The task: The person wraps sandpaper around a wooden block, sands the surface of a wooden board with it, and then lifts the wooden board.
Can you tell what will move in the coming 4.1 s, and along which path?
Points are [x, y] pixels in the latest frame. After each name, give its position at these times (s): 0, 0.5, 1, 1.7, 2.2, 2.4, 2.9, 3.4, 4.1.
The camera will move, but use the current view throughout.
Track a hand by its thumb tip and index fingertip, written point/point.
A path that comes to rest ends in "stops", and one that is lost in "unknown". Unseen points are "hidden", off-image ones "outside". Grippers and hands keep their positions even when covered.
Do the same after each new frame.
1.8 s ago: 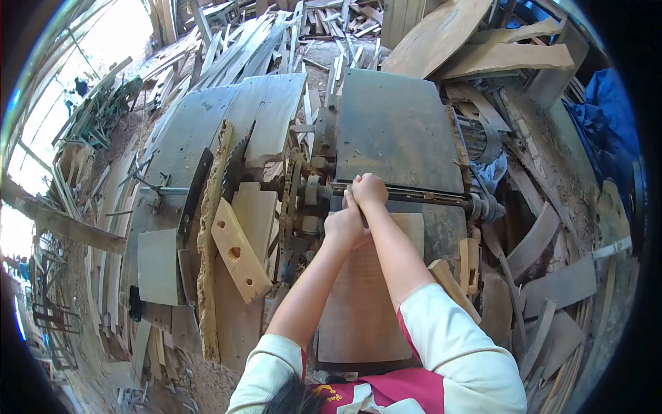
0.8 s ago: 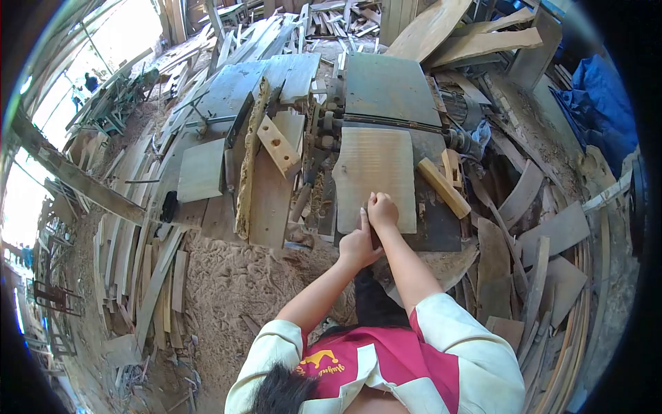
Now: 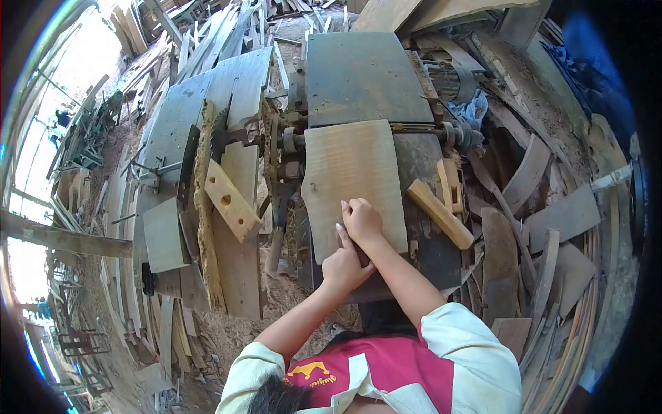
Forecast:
wooden block wrapped in sandpaper: [354, 241] [343, 139] [363, 223] [364, 166] [359, 134] [366, 173] [379, 264] [371, 184] [376, 176]
left hand: [377, 260]/[333, 226] [366, 152]/[328, 125] [389, 240]/[347, 207] [386, 181]/[349, 149] [378, 145]/[345, 118] [385, 189]/[350, 156] [397, 287]/[363, 247] [390, 205]/[356, 168] [397, 193]/[365, 159]
right hand: [344, 203]/[350, 210] [336, 109]/[340, 117] [358, 183]/[362, 189] [361, 132]/[364, 139] [358, 103]/[361, 111] [363, 137]/[366, 145] [381, 223]/[385, 230] [367, 146]/[372, 156] [374, 141]/[378, 146]

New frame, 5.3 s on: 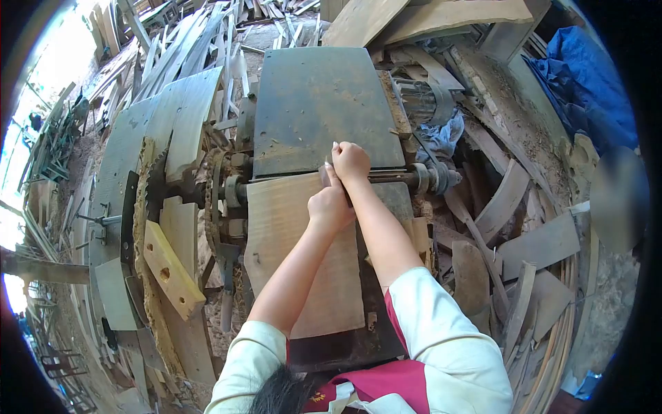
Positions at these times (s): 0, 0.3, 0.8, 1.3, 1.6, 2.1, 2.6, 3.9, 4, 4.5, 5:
wooden block wrapped in sandpaper: [336, 181] [341, 232] [337, 336] [317, 220] [306, 177] [312, 320] [306, 313] [293, 349] [293, 349] [265, 259] [255, 211]
long plain wooden bar: [407, 284] [407, 284] [410, 307] stops
left hand: [359, 204]/[322, 166] [366, 257]/[329, 217] [359, 357]/[320, 326] [339, 242]/[297, 202] [327, 199]/[288, 163] [336, 342]/[292, 310] [332, 335]/[285, 300] [316, 366]/[271, 340] [316, 366]/[270, 339] [288, 277]/[241, 245] [277, 225]/[232, 197]
right hand: [336, 144]/[339, 152] [340, 190]/[344, 196] [335, 295]/[340, 297] [311, 176]/[317, 183] [302, 145]/[305, 152] [307, 278]/[312, 278] [301, 271]/[306, 272] [281, 310]/[289, 310] [283, 309]/[290, 309] [255, 215]/[262, 217] [243, 172]/[252, 175]

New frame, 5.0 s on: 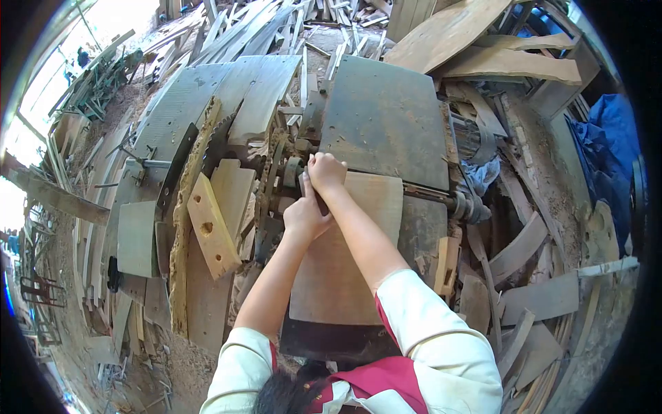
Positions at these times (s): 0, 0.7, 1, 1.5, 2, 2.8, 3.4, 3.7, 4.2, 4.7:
wide wooden board: [345, 243] [345, 243] [345, 243] [345, 243] [347, 249] [337, 290] stops
wooden block wrapped in sandpaper: [316, 194] [300, 319] [304, 281] [309, 261] [296, 274] [321, 363] [348, 242] [351, 231] [336, 356] [352, 330]
left hand: [336, 210]/[300, 174] [323, 340]/[283, 306] [326, 302]/[285, 262] [319, 290]/[287, 245] [306, 304]/[267, 268] [333, 376]/[302, 346] [360, 262]/[335, 217] [362, 249]/[337, 204] [349, 372]/[324, 338] [364, 349]/[340, 311]
right hand: [313, 155]/[318, 161] [299, 279]/[304, 283] [304, 237]/[308, 242] [343, 170]/[351, 164] [344, 189]/[355, 176] [317, 333]/[323, 335] [346, 203]/[353, 212] [349, 190]/[356, 199] [338, 324]/[343, 329] [355, 294]/[359, 297]

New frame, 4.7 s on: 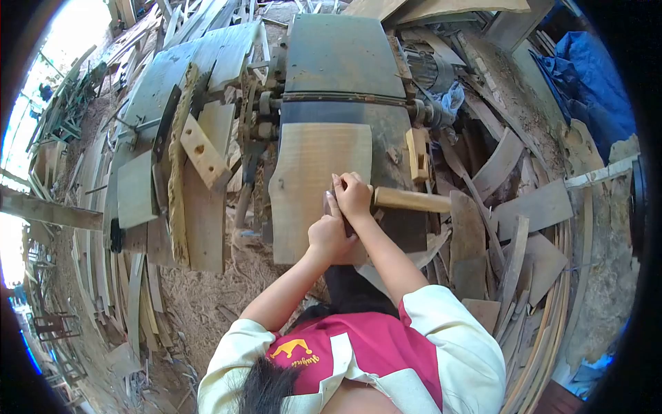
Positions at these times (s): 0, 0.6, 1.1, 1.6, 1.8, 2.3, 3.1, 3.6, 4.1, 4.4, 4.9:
wooden block wrapped in sandpaper: [340, 213] [343, 139] [339, 251] [344, 196] [347, 145] [349, 158] [343, 244] [340, 228] [349, 229] stops
left hand: [357, 232]/[324, 194] [359, 154]/[330, 122] [357, 270]/[324, 234] [364, 219]/[332, 179] [363, 164]/[335, 128] [366, 177]/[338, 139] [350, 272]/[323, 231] [347, 252]/[317, 212] [355, 261]/[334, 215] [365, 264]/[331, 218] [367, 255]/[334, 221]
right hand: [334, 175]/[340, 182] [346, 108]/[350, 117] [339, 214]/[343, 222] [348, 161]/[352, 170] [350, 115]/[353, 122] [350, 126]/[353, 133] [354, 245]/[364, 235] [363, 236]/[364, 225] [361, 232]/[361, 210] [352, 230]/[367, 202] [353, 203]/[361, 202]

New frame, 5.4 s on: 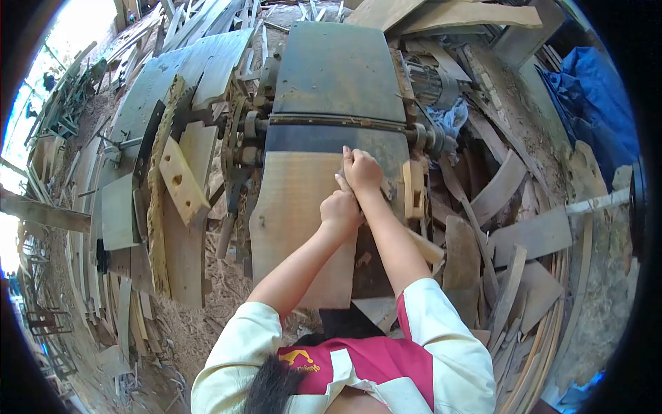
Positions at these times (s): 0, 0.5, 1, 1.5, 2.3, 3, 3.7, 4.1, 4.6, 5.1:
wooden block wrapped in sandpaper: [349, 186] [343, 201] [331, 298] [336, 152] [308, 310] [301, 167] [274, 316] [273, 290] [265, 159] [258, 270]
left hand: [366, 206]/[334, 175] [364, 217]/[328, 188] [354, 306]/[315, 281] [351, 170]/[323, 143] [330, 316]/[289, 291] [317, 185]/[285, 160] [297, 323]/[257, 296] [297, 301]/[257, 272] [282, 169]/[251, 149] [280, 282]/[242, 253]
right hand: [346, 149]/[353, 160] [338, 161]/[348, 171] [324, 255]/[332, 259] [337, 121]/[340, 127] [303, 266]/[311, 270] [300, 135]/[306, 144] [268, 271]/[275, 273] [268, 247]/[275, 249] [264, 126]/[270, 131] [254, 228]/[261, 230]

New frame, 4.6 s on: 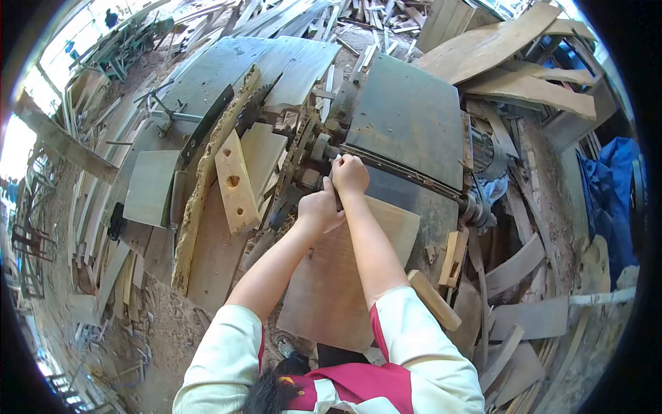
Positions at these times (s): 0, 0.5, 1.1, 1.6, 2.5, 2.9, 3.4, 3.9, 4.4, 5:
wide wooden board: [346, 267] [346, 267] [346, 267] [346, 267] [349, 271] [354, 267] [422, 228] [472, 247] [464, 214] [451, 179]
wooden block wrapped in sandpaper: [334, 193] [301, 294] [291, 337] [211, 275] [203, 259] stops
left hand: [347, 208]/[321, 176] [315, 318]/[285, 280] [295, 357]/[269, 325] [226, 296]/[197, 264] [275, 290]/[284, 309] [289, 274]/[311, 286] [329, 249]/[363, 227] outside/[460, 318] [346, 317]/[413, 205] [360, 166]/[391, 153]
right hand: [339, 157]/[342, 163] [305, 258]/[309, 261] [333, 312]/[338, 306] [376, 339]/[379, 351] [387, 346]/[367, 354] [424, 296]/[389, 283] [545, 266]/[512, 239] [616, 306]/[589, 275] [623, 263]/[587, 224] [599, 233]/[551, 197]

